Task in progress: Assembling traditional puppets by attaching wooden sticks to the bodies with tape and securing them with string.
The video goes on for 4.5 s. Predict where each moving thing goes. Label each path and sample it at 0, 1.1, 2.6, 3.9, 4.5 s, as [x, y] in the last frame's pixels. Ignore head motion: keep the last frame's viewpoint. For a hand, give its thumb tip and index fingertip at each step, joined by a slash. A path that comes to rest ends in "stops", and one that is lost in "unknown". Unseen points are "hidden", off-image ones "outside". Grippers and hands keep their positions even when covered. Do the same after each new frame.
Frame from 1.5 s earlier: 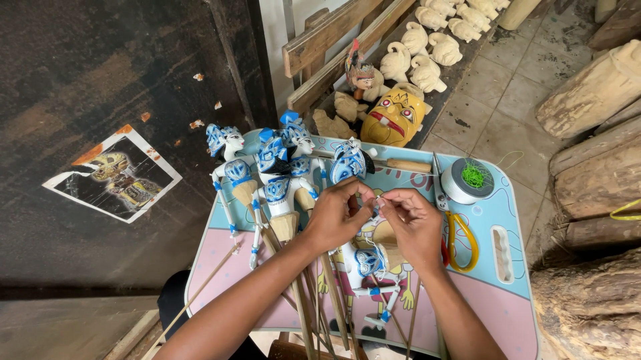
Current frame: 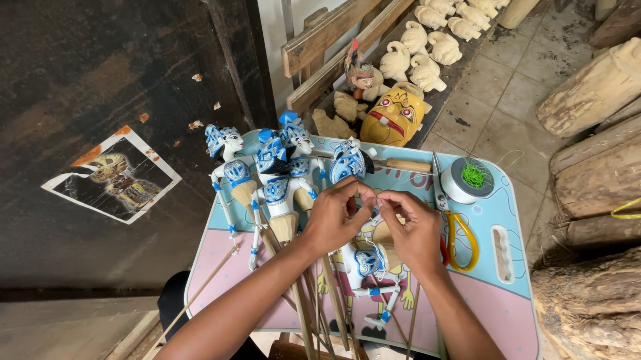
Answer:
left hand: [371, 201]/[373, 198] [370, 199]/[375, 197] [373, 201]/[374, 202] [365, 202]/[370, 208] [360, 191]/[364, 191]

